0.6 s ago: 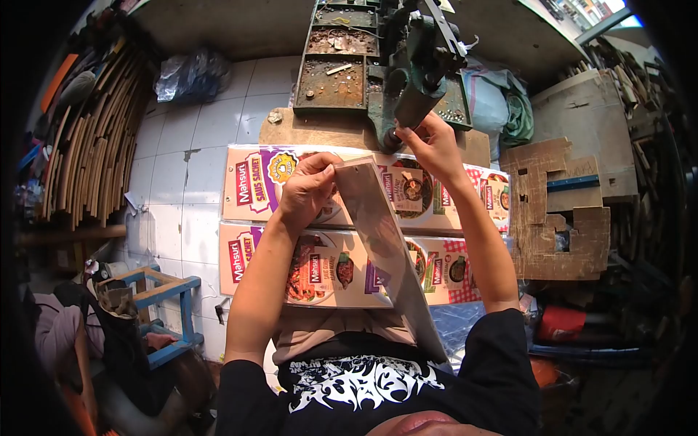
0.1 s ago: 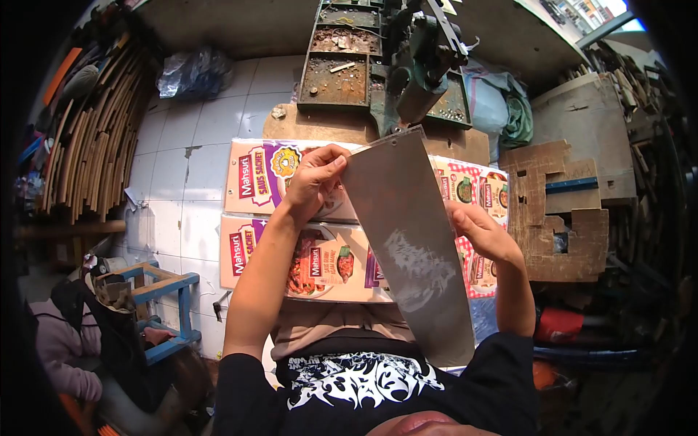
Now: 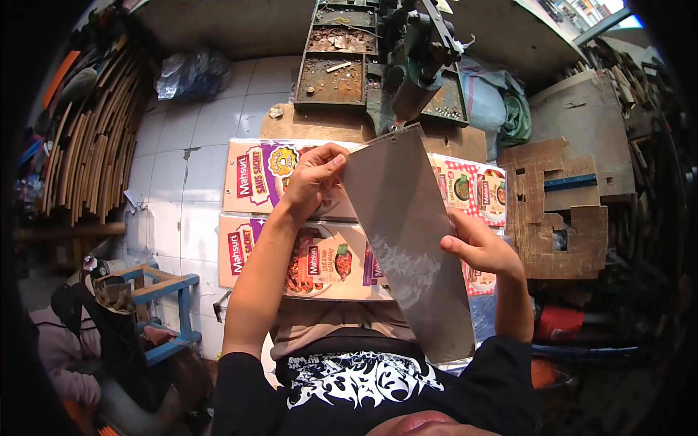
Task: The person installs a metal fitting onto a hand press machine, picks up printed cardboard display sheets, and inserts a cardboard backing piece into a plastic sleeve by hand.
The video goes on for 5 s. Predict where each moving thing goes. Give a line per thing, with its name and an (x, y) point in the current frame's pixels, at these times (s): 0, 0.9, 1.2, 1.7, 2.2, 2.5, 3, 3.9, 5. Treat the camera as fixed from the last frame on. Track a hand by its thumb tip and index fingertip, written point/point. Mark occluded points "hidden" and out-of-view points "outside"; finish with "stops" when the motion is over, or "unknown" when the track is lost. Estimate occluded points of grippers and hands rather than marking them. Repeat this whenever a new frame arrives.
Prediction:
long printed cardboard display sheet with grey back in plastic sleeve: (410, 232) (432, 223) (431, 216) (429, 217) (429, 218) (429, 218) (430, 219) (430, 222) (433, 228)
left hand: (339, 157)/(347, 160) (382, 154)/(379, 139) (383, 146)/(382, 131) (382, 151)/(379, 135) (381, 153)/(379, 140) (377, 150)/(379, 148) (379, 150)/(381, 148) (378, 152)/(379, 151) (360, 157)/(379, 158)
right hand: (442, 238)/(428, 221) (456, 210)/(464, 177) (454, 204)/(461, 172) stops

